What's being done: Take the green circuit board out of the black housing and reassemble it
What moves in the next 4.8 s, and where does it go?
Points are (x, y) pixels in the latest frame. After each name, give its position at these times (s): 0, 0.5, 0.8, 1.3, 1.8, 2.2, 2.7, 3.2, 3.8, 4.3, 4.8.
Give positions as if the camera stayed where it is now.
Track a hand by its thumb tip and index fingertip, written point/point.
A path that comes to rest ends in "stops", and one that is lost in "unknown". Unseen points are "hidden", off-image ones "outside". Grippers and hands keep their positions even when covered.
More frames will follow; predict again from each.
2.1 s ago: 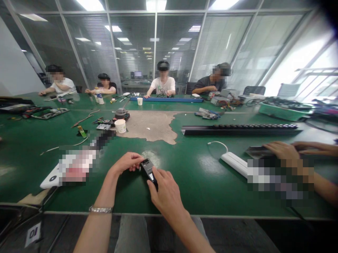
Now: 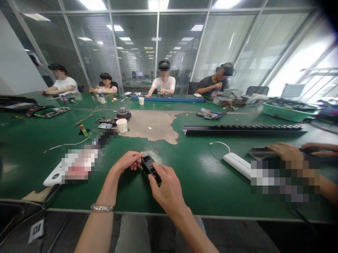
black housing: (151, 169) (151, 169) (151, 173) (151, 171) (174, 164) (174, 166) (155, 165) (150, 172) (151, 173) (173, 166) (174, 169)
left hand: (144, 153)/(143, 161) (145, 153)/(144, 160) (145, 154)/(146, 159) (146, 155)/(144, 161) (145, 156)/(145, 161) (145, 157)/(145, 162) (144, 156)/(144, 163) (144, 154)/(144, 162) (146, 158)/(145, 164) (147, 157)/(148, 163) (148, 167)/(151, 163)
right hand: (153, 175)/(152, 164) (154, 177)/(152, 166) (155, 179)/(152, 169) (155, 179)/(154, 167) (176, 171)/(178, 161) (176, 172)/(178, 162) (160, 175)/(160, 163) (154, 179)/(152, 168) (153, 180)/(154, 169) (175, 173)/(177, 163) (176, 175)/(179, 164)

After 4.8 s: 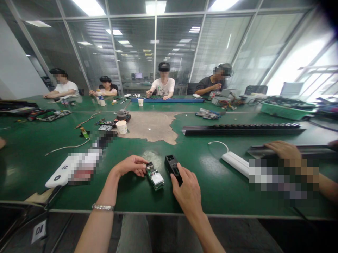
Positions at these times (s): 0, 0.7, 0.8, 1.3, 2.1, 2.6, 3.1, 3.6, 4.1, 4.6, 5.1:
black housing: (173, 169) (149, 174) (150, 173) (157, 168) (180, 169) (167, 166) (157, 169) (157, 169) (157, 171) (172, 161) (175, 165)
green circuit board: (155, 176) hidden hidden hidden (157, 172) (157, 175) hidden hidden hidden (160, 173) (160, 170)
left hand: (147, 167)/(150, 163) (141, 157)/(142, 156) (141, 157)/(144, 156) (153, 187)/(145, 153) (164, 186)/(145, 154) (163, 190)/(148, 156) (158, 185)/(147, 156) (160, 186)/(149, 157) (156, 184)/(150, 157) (164, 190)/(148, 155) (163, 188)/(155, 152)
right hand: (174, 174)/(177, 163) (154, 185)/(153, 170) (154, 182)/(155, 168) (158, 175)/(161, 163) (183, 176)/(186, 165) (170, 173)/(172, 162) (159, 177)/(161, 163) (160, 176)/(161, 163) (159, 180)/(160, 167) (173, 168)/(177, 156) (174, 170)/(180, 161)

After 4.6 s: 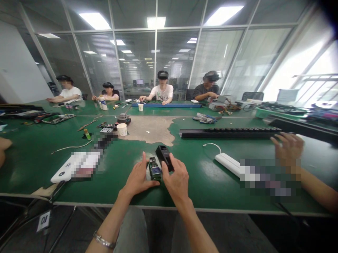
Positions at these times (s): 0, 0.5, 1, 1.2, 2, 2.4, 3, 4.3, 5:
black housing: (165, 157) (169, 162) (169, 157) (164, 154) (154, 161) (161, 152) (173, 161) (153, 160) (155, 159)
green circuit board: (155, 169) (155, 167) (157, 163) (156, 163) (155, 164) (155, 164) (156, 162) hidden hidden
left hand: (158, 184)/(145, 153) (157, 183)/(151, 151) (160, 176)/(150, 148) (160, 176)/(148, 148) (153, 170)/(148, 149) (159, 179)/(149, 148) (159, 175)/(147, 147) (154, 171)/(148, 149) (156, 172)/(145, 148)
right hand: (166, 163)/(170, 154) (168, 167)/(174, 159) (170, 161)/(172, 152) (165, 157)/(168, 149) (153, 165)/(158, 156) (162, 156)/(165, 147) (171, 163)/(177, 155) (152, 164)/(157, 153) (155, 163)/(160, 152)

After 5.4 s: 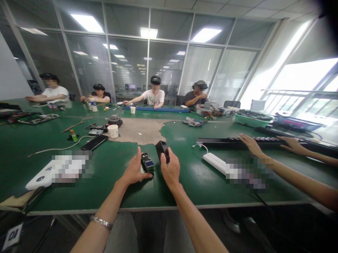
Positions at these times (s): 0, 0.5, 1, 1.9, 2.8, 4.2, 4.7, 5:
black housing: (163, 152) (163, 158) (164, 156) (145, 160) (149, 156) (151, 156) (144, 158) (145, 157)
left hand: (151, 176)/(139, 148) (150, 174)/(142, 148) (151, 174)/(144, 148) (146, 176)/(138, 148) (149, 172)/(140, 147) (147, 173)/(138, 147) (136, 161)/(135, 147) (137, 160)/(138, 149)
right hand: (163, 155)/(168, 148) (162, 161)/(168, 152) (164, 161)/(168, 152) (142, 165)/(147, 157) (148, 161)/(153, 150) (152, 162)/(155, 151) (142, 164)/(146, 153) (144, 166)/(146, 154)

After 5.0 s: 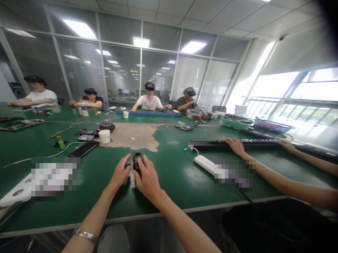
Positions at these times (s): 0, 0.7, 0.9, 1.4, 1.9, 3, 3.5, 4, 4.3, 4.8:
black housing: (137, 162) (137, 162) (144, 155) (158, 161) (157, 159) (137, 162) (137, 164) (154, 155) (159, 162) (155, 161)
left hand: (129, 166)/(131, 154) (129, 170)/(133, 154) (132, 174)/(133, 154) (139, 178)/(132, 153) (140, 177)/(131, 152) (123, 163)/(124, 150) (127, 168)/(130, 153) (132, 174)/(133, 153) (140, 176)/(130, 152) (139, 175)/(134, 154)
right hand: (136, 171)/(139, 159) (137, 168)/(138, 157) (145, 160)/(146, 150) (159, 168)/(160, 159) (158, 165)/(160, 156) (135, 169)/(139, 165) (135, 170)/(140, 160) (154, 159)/(157, 150) (159, 167)/(163, 158) (154, 165)/(157, 155)

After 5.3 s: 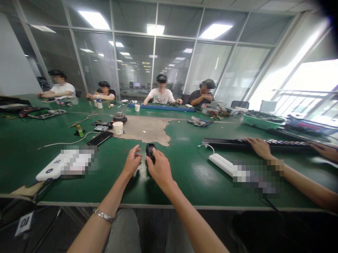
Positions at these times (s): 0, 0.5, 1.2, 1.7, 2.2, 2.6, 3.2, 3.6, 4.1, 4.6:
black housing: (151, 153) (148, 158) (173, 156) (171, 157) (153, 155) (150, 158) (167, 149) (172, 158) (161, 154) (152, 154)
left hand: (141, 158)/(140, 146) (141, 160)/(145, 150) (147, 167)/(145, 146) (149, 168)/(146, 146) (144, 162)/(142, 144) (142, 159)/(142, 145) (146, 166)/(147, 147) (154, 171)/(145, 146) (153, 169)/(146, 146) (141, 159)/(138, 143)
right hand: (149, 158)/(152, 148) (148, 164)/(150, 156) (174, 160)/(176, 152) (171, 161)/(174, 153) (152, 158)/(155, 152) (149, 163)/(152, 160) (169, 152)/(170, 144) (172, 163)/(176, 154) (161, 158)/(164, 150) (150, 159)/(154, 151)

